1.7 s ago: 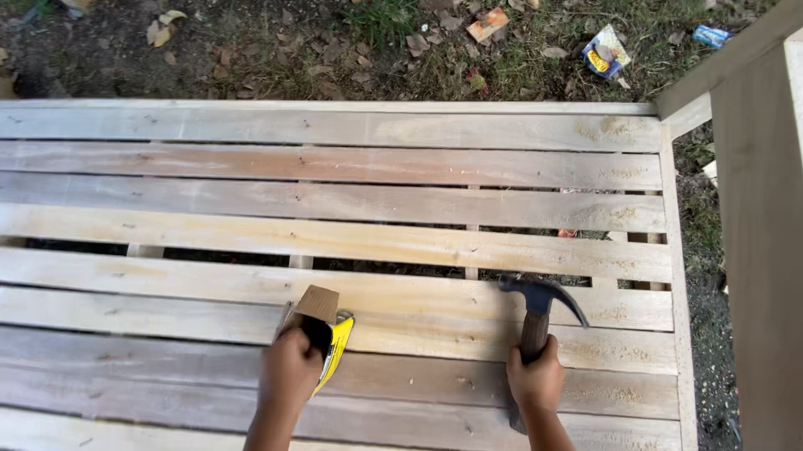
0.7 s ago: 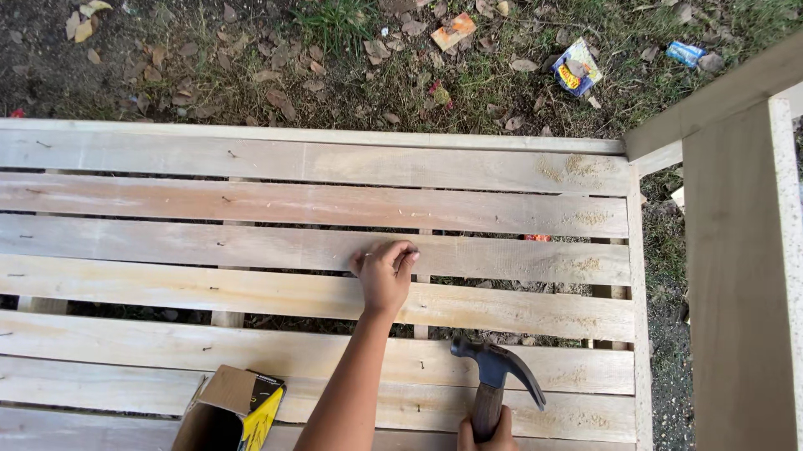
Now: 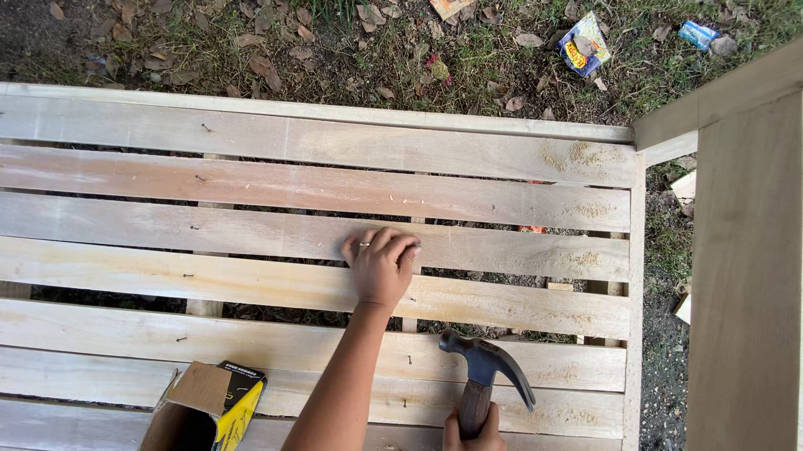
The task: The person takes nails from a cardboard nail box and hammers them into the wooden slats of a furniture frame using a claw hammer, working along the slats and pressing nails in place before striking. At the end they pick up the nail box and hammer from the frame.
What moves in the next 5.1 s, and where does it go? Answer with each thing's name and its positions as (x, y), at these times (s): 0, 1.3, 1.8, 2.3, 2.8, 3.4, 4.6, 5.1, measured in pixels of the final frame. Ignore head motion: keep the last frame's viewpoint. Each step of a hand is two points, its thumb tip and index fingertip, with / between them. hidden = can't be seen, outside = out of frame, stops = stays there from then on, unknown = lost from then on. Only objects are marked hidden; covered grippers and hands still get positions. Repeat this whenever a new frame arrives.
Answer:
claw hammer: (478, 388) (461, 305) (385, 355) (403, 360) (472, 242) (477, 238) (477, 214) (470, 214)
small steel nail: hidden hidden hidden hidden (345, 246) (412, 189) (420, 193) (420, 194)
left hand: (416, 245)/(414, 245) (313, 315)/(317, 304) (261, 371)/(255, 359) (219, 413)/(221, 407) (351, 247)/(352, 241) (417, 189)/(409, 191) (418, 202)/(416, 204) (418, 199)/(417, 203)
right hand: (456, 411)/(474, 408) (442, 333)/(467, 325) (371, 393)/(391, 378) (390, 398)/(408, 386) (453, 261)/(472, 267) (459, 258)/(477, 266) (458, 242)/(483, 238) (451, 242)/(477, 228)

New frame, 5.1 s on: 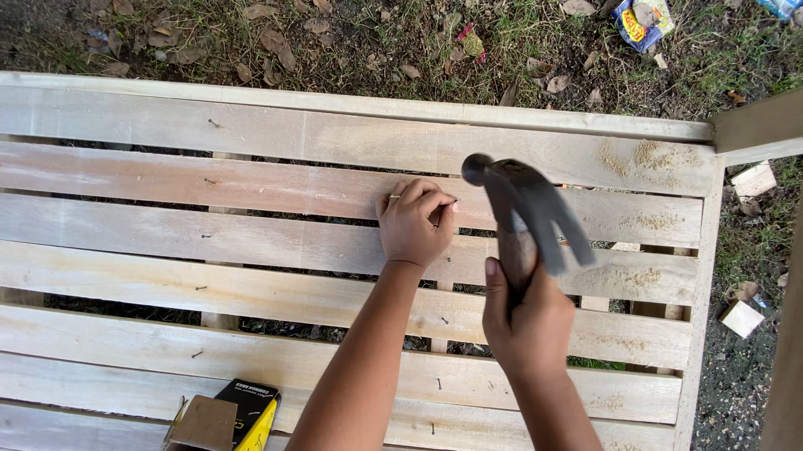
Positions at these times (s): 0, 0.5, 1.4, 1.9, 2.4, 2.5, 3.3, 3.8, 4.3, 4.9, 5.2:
claw hammer: (516, 232) (493, 235) (382, 379) (407, 363) (524, 217) (521, 204) (516, 206) (517, 206) (489, 170) (517, 187) (511, 173)
small steel nail: hidden hidden hidden hidden (388, 343) (415, 283) (461, 143) (463, 143) (456, 147) (461, 144) (461, 144)
left hand: (450, 203)/(449, 208) (425, 202)/(421, 187) (259, 410)/(267, 401) (230, 429)/(235, 419) (398, 330)/(394, 305) (417, 278)/(415, 277) (459, 146)/(455, 130) (462, 149)/(455, 125) (460, 153)/(448, 119) (423, 188)/(427, 163) (426, 189)/(429, 164)
right hand: (492, 263)/(524, 248) (487, 263)/(510, 248) (370, 412)/(388, 400) (396, 395)/(413, 390) (501, 236)/(521, 246) (502, 223)/(524, 233) (495, 227)/(520, 236) (496, 228)/(519, 236) (484, 205)/(510, 206) (501, 210)/(525, 212) (491, 200)/(513, 181)

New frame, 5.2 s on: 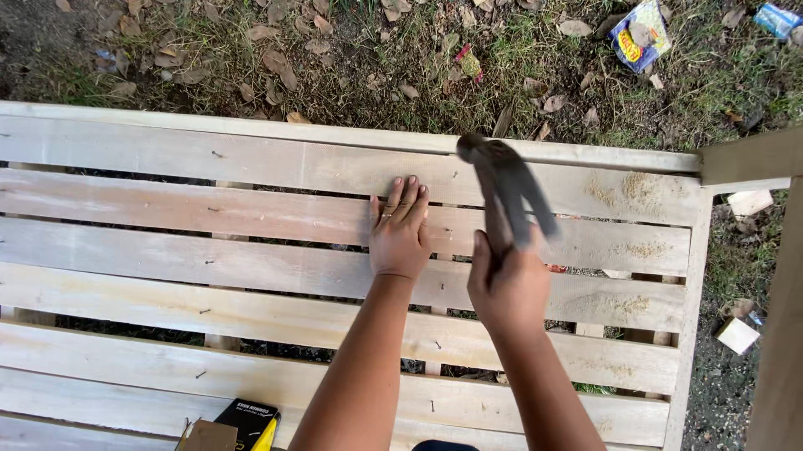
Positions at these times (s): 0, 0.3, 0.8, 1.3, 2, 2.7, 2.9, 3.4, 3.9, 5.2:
claw hammer: (501, 207) (521, 279) (502, 345) (553, 335) (618, 351) (594, 346) (597, 345) (600, 348) (646, 308) (670, 232)
yellow and black cardboard nail box: (231, 430) (231, 430) (231, 430) (247, 447) (451, 324) (438, 324) (460, 338) (500, 400) (515, 374) (515, 374)
small steel nail: hidden hidden hidden hidden hidden hidden hidden hidden (560, 291) (639, 167)
left hand: (422, 213)/(424, 189) (422, 213)/(426, 186) (304, 408)/(267, 410) (283, 450)/(270, 447) (472, 334)/(465, 332) (452, 335)/(447, 332) (476, 360)/(468, 355) (525, 415)/(518, 410) (566, 296)/(561, 294) (643, 166)/(638, 163)
right hand: (481, 232)/(503, 213) (498, 310)/(515, 314) (484, 364)/(506, 369) (537, 359)/(559, 362) (595, 368)/(615, 376) (575, 368)/(593, 375) (577, 368)/(596, 375) (578, 370)/(599, 377) (621, 326)/(641, 332) (642, 251)/(666, 265)

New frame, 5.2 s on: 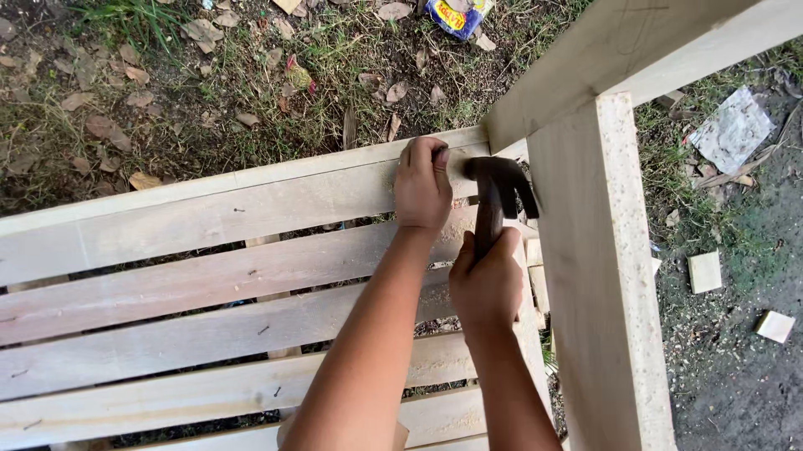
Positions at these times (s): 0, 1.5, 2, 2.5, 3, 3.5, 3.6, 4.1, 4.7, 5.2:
claw hammer: (491, 207) (497, 245) (497, 208) (504, 205) (504, 253) (506, 253) (504, 251) (510, 204) (636, 219) (549, 199)
small steel nail: (442, 150) (485, 161) (476, 160) (480, 161) hidden hidden hidden hidden hidden hidden
left hand: (444, 149)/(441, 146) (486, 164)/(477, 163) (475, 162)/(476, 167) (481, 166)/(479, 167) (463, 172)/(464, 154) (418, 230)/(425, 198) stops
right hand: (469, 234)/(497, 240) (474, 275)/(497, 284) (470, 247)/(493, 245) (478, 240)/(501, 242) (477, 283)/(496, 290) (477, 279)/(496, 284) (479, 278)/(499, 280) (482, 235)/(512, 229) (542, 267)/(573, 261) (497, 222)/(525, 228)

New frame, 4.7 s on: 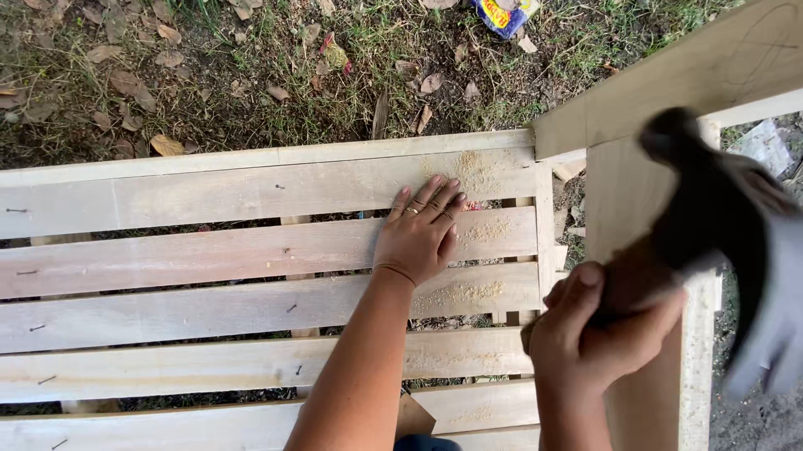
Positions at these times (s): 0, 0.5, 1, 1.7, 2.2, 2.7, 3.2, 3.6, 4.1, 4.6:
claw hammer: (684, 238) (605, 209) (539, 220) (502, 351) (504, 355) (523, 412) (533, 325) (531, 319) (532, 325) (532, 317)
small steel nail: hidden hidden hidden hidden hidden hidden hidden (494, 244) (516, 223) (523, 231)
left hand: (450, 228)/(462, 198) (450, 231)/(462, 197) (450, 228)/(463, 196) (350, 305)/(361, 304) (368, 348)/(362, 334) (328, 396)/(324, 385) (453, 347)/(453, 308) (497, 242)/(496, 232) (517, 223)/(513, 220) (529, 229)/(521, 225)
right hand: (581, 275)/(611, 272) (548, 226)/(575, 235) (508, 248)/(525, 255) (477, 377)/(492, 383) (493, 382)/(496, 378) (501, 436)/(496, 439) (512, 349)/(524, 353) (508, 341)/(524, 349) (509, 346)/(525, 342) (511, 344)/(524, 354)

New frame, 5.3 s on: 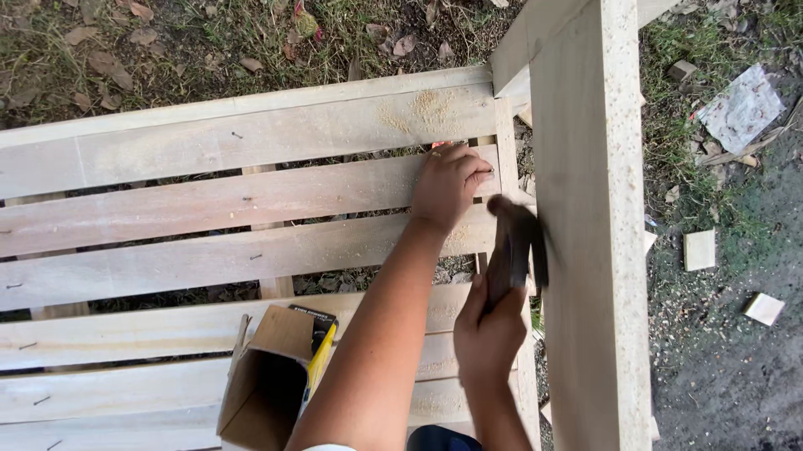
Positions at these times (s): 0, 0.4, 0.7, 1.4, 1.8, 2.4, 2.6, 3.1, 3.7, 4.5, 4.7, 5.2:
claw hammer: (508, 251) (484, 292) (484, 289) (475, 391) (456, 377) (473, 376) (459, 380) (497, 358) (497, 309) (499, 305) (510, 287) (510, 267)
small steel nail: hidden hidden hidden (281, 381) (272, 381) (285, 373) (336, 371) (427, 384) (445, 250) (494, 222) stops
left hand: (495, 169)/(489, 164) (311, 342)/(320, 341) (304, 344)/(310, 339) (294, 381)/(281, 382) (286, 379)/(280, 366) (292, 378)/(294, 358) (340, 376)/(339, 359) (413, 377)/(419, 373) (447, 250)/(446, 246) (494, 217)/(494, 218) stops
right hand: (478, 281)/(494, 289) (460, 314)/(476, 325) (462, 305)/(478, 314) (453, 403)/(452, 415) (437, 395)/(437, 409) (454, 392)/(453, 405) (425, 405)/(436, 400) (441, 383)/(467, 360) (478, 328)/(491, 329) (479, 333)/(488, 338) (480, 319)/(500, 314) (484, 293)/(502, 293)

